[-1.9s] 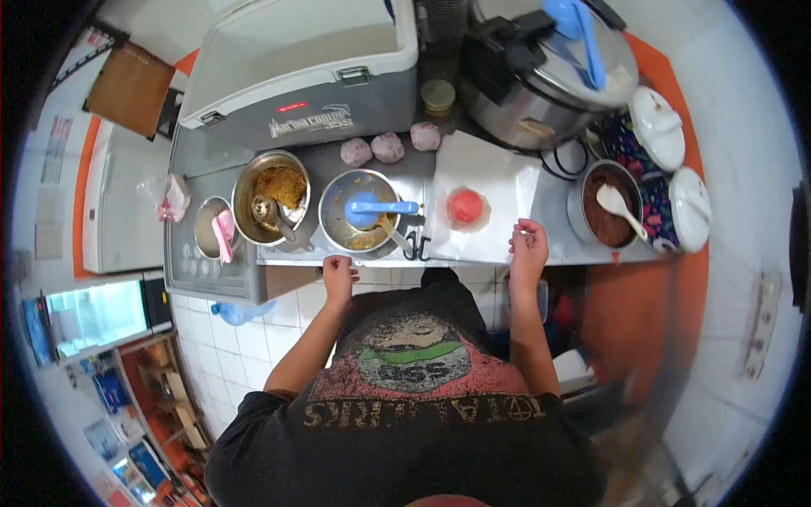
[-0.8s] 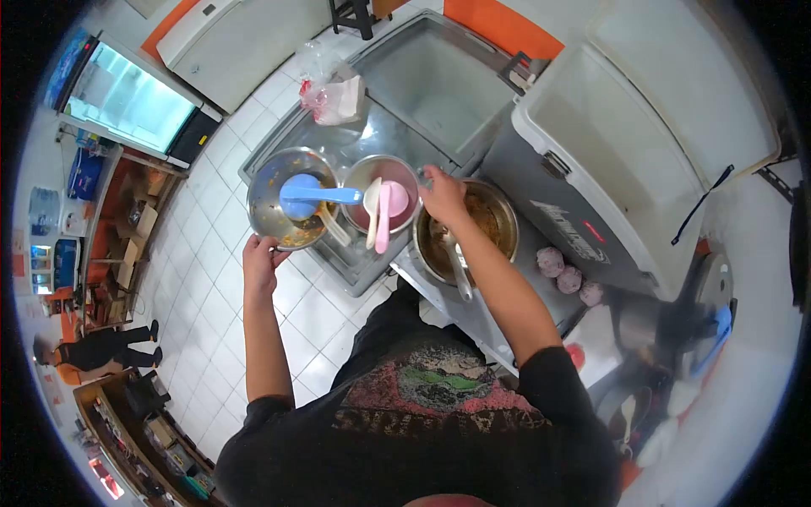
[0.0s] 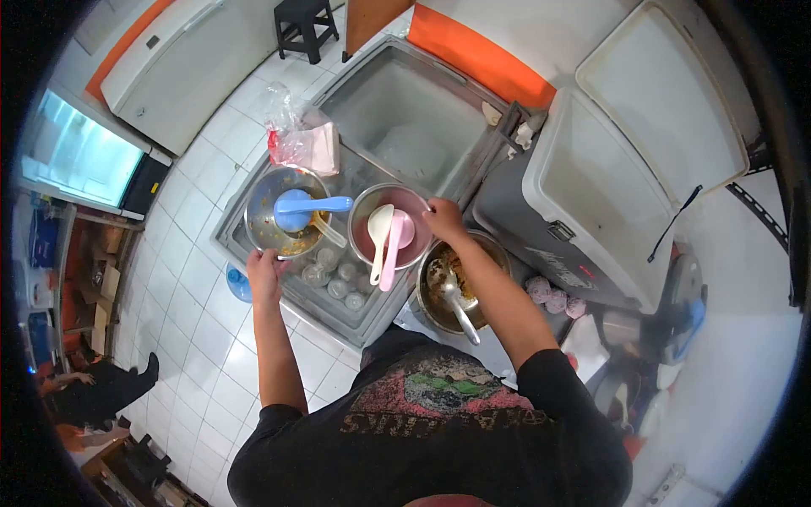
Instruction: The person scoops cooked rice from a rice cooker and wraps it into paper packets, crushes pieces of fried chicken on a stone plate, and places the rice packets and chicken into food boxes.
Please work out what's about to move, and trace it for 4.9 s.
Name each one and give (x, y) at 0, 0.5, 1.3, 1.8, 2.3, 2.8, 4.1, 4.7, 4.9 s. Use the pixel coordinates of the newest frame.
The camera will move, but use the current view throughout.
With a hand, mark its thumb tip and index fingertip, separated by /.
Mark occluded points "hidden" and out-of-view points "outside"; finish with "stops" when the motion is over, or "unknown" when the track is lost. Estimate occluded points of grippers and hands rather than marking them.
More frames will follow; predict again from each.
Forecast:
steel bowl with yellow sauce residue: (286, 212) (339, 169) (449, 135) (447, 126) (448, 150) (441, 129) (441, 129) hidden hidden
steel bowl with pink scoop and white paddle: (390, 226) (434, 230) (414, 131) (403, 136) (440, 111) (460, 104) (426, 131) (430, 148) (430, 148)
blue plastic scoop: (299, 209) (348, 173) (446, 160) (433, 151) (428, 146) (422, 140) (365, 114) (436, 130) (445, 135)
left hand: (273, 249)/(272, 245) (313, 205)/(312, 204) (373, 166)/(379, 162) (364, 166)/(369, 161) (400, 151)/(394, 140) (445, 155)/(422, 154) (349, 148)/(337, 138) (402, 131)/(404, 117) (416, 125)/(408, 104)
right hand: (424, 213)/(429, 210) (476, 233)/(477, 231) (435, 157)/(442, 155) (422, 163)/(433, 157) (448, 143)/(451, 146) (459, 135)/(457, 137) (438, 153)/(443, 158) (490, 312)/(487, 307) (526, 331)/(523, 325)

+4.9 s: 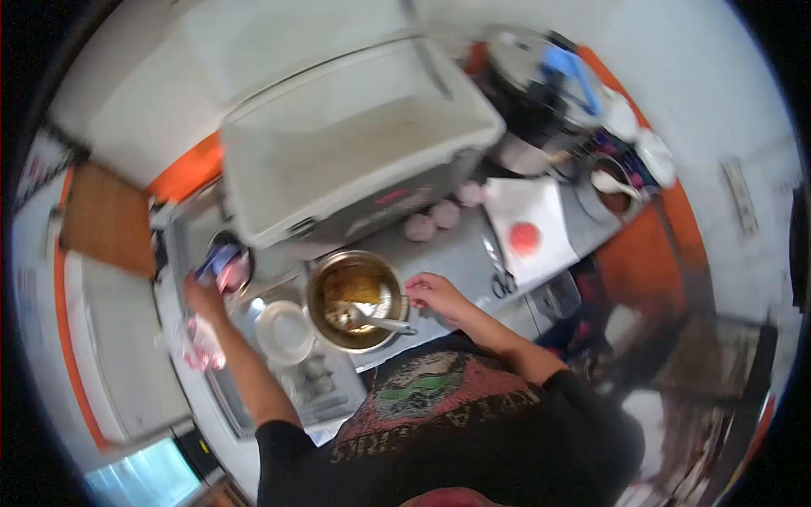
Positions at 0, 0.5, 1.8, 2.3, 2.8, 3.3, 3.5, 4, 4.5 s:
blue plastic scoop: (219, 259) (286, 254) (286, 254) (286, 254) (286, 254) (286, 254) (286, 254) (286, 254) hidden
blue rice scoop: (566, 68) (564, 65) hidden (618, 150) (648, 202) (651, 292) (653, 304) (618, 137) (554, 108)
rice cooker lid: (539, 74) (539, 74) hidden (593, 16) stops
left hand: (208, 272)/(191, 269) (395, 208)/(393, 196) unknown
right hand: (411, 290)/(409, 286) (600, 108)/(606, 102) unknown

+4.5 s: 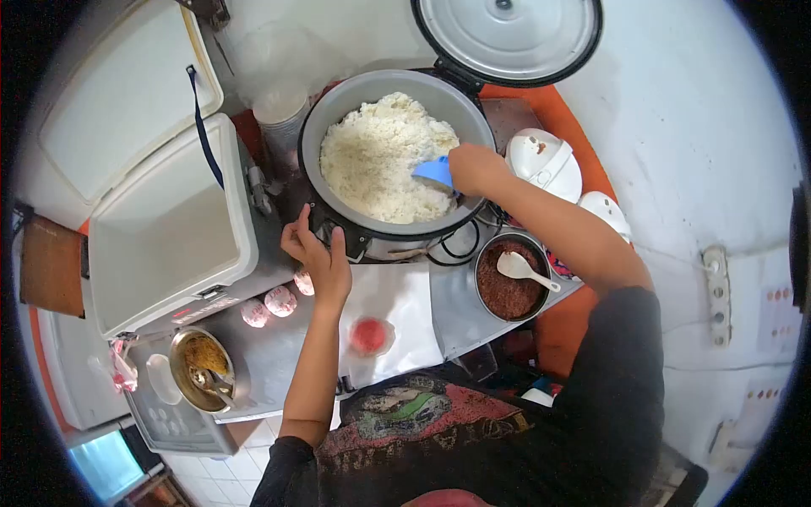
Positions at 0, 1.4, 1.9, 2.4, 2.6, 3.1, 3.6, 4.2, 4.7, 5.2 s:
blue rice scoop: (435, 171) (384, 209) (390, 155) (365, 195) (371, 183) (405, 290) (383, 331) (450, 290) stops
red round item in clear plastic: (369, 336) (369, 336) (369, 336) (370, 332) (326, 339) (289, 357) stops
white paper rice packet: hidden hidden hidden hidden hidden (379, 334) (379, 334) (390, 339) (395, 340) (364, 362)
left hand: (335, 233)/(306, 210) (331, 233)/(307, 212) (378, 319)/(354, 291) (377, 345)/(362, 320) (339, 346)/(314, 329) (348, 353)/(331, 323) (365, 362)/(351, 318) (364, 325)/(364, 303) (370, 321)/(370, 317) (347, 334)/(345, 324)
right hand: (462, 172)/(462, 170) (408, 204)/(406, 197) (411, 173)/(415, 180) (389, 196)/(395, 191) (402, 198)/(405, 200) (422, 327)/(417, 325) (415, 350)/(394, 332) (454, 319)/(464, 293) (402, 311)/(396, 300) (411, 356)/(388, 327)

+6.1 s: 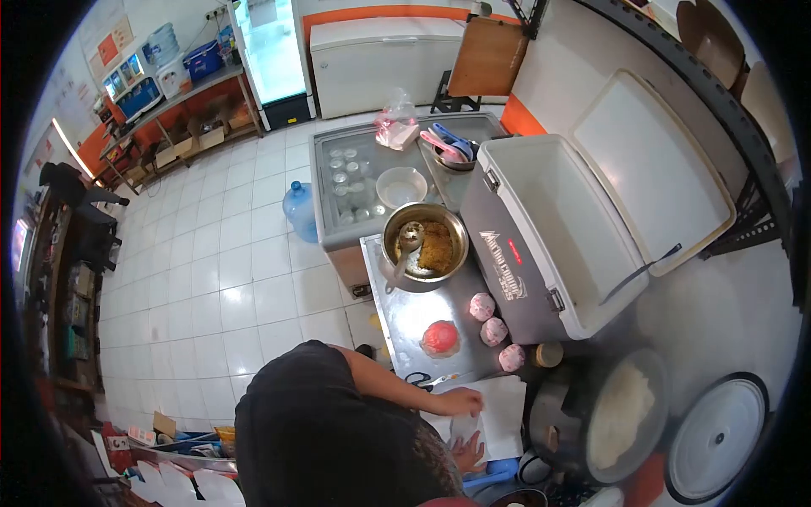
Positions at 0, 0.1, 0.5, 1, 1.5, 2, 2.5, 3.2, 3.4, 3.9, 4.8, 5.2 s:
blue rice scoop: (498, 472) (498, 472) (498, 472) (498, 472) (498, 472) (498, 472) (498, 472) (498, 472) (498, 472) (506, 466) (652, 430) (608, 411)
red round item in clear plastic: (440, 337) (440, 337) (440, 337) (440, 337) (440, 337) (440, 337) (440, 337) (449, 341) (463, 344) (497, 349) (559, 354) (559, 354)
white paper rice packet: (464, 428) (455, 441) (487, 434) (492, 431) (490, 431) (483, 429) (491, 426) (481, 474) (492, 475) stops
left hand: (476, 416)/(479, 416) (473, 439)/(486, 428) (468, 420)/(471, 415) (480, 414)/(482, 413) (461, 410)/(470, 412) (478, 413)/(477, 410) (462, 416)/(472, 416) (455, 356)/(468, 332) (465, 361)/(482, 338) (549, 366)/(569, 354) (595, 390)/(611, 366) (592, 388)/(610, 368)
right hand: (456, 439)/(472, 436) (463, 437)/(470, 437) (483, 444)/(485, 445) (483, 438)/(485, 437) (470, 452)/(478, 444) (476, 438)/(478, 439) (473, 418)/(489, 428) (464, 466)/(480, 476) (476, 469)/(491, 477) (495, 478)/(506, 482) (649, 444)/(662, 439) (622, 426)/(628, 420)

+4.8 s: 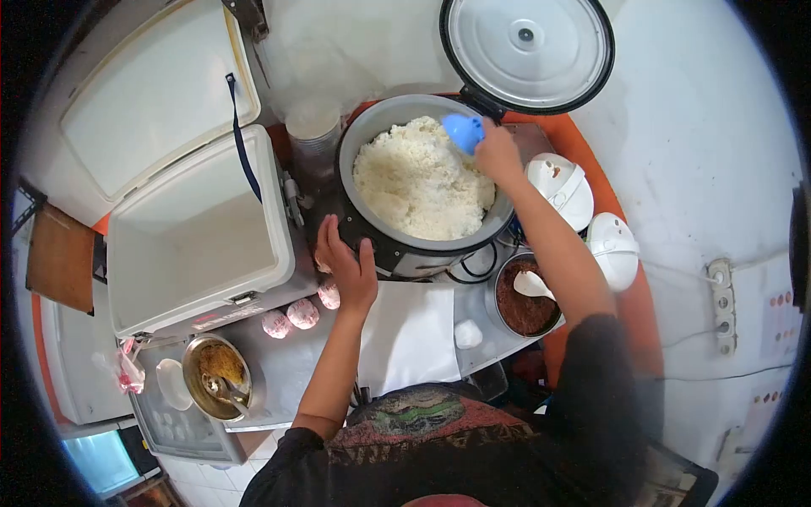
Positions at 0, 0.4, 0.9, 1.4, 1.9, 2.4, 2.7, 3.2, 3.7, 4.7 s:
blue rice scoop: (464, 132) (412, 198) (412, 193) (412, 217) (383, 182) (424, 309) (400, 346) (410, 347) (472, 269) (476, 270)
white paper rice packet: hidden hidden hidden hidden hidden (406, 347) (406, 347) (406, 347) (419, 349) (414, 365)
left hand: (365, 245)/(336, 219) (363, 244)/(341, 216) (363, 245)/(345, 217) (363, 246)/(345, 217) (365, 246)/(342, 219) (383, 359)/(377, 320) (381, 371)/(375, 324) (373, 330)/(377, 310) (392, 317)/(394, 307) (392, 382)/(382, 376)
right hand: (481, 146)/(482, 123) (435, 190)/(431, 178) (434, 184)/(431, 176) (439, 214)/(433, 205) (405, 203)/(404, 204) (444, 334)/(439, 334) (425, 361)/(410, 343) (436, 361)/(417, 341) (465, 292)/(483, 269) (426, 374)/(415, 354)

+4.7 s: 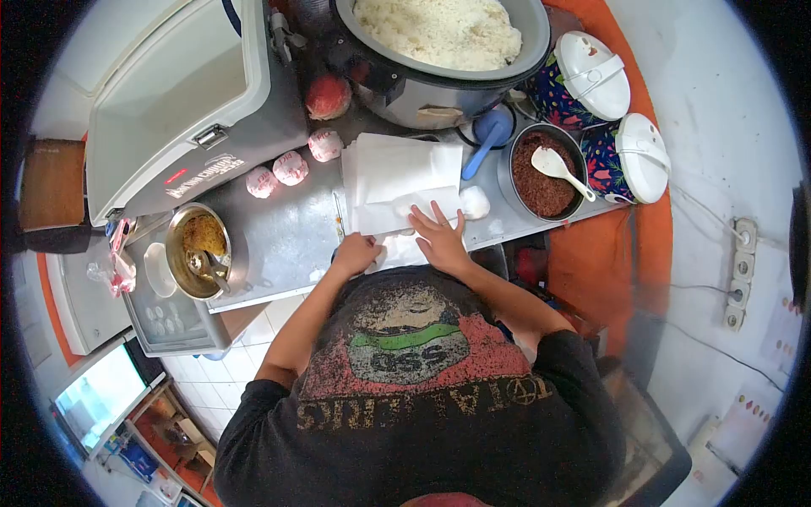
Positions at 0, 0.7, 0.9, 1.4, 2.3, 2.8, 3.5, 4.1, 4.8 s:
blue rice scoop: (492, 132) (492, 132) (492, 132) (492, 132) (492, 132) (492, 132) (496, 127) (523, 132) (394, 30)
white paper rice packet: (403, 215) (406, 217) (405, 208) (403, 206) (402, 208) (405, 206) (499, 210) (501, 201) (503, 184)
left hand: (382, 248)/(373, 241) (399, 220)/(396, 209) (384, 205)/(379, 202) (381, 212)/(384, 203) (381, 221)/(382, 216) (389, 229)/(393, 211) (482, 163)/(477, 152) (490, 178)/(489, 160) (359, 49)/(335, 27)
right hand: (421, 242)/(411, 216) (414, 215)/(416, 208) (423, 203)/(425, 201) (425, 205)/(421, 201) (415, 204)/(421, 199) (395, 220)/(415, 192) (497, 213)/(518, 216) (508, 148)/(534, 142) (425, 26)/(420, 24)

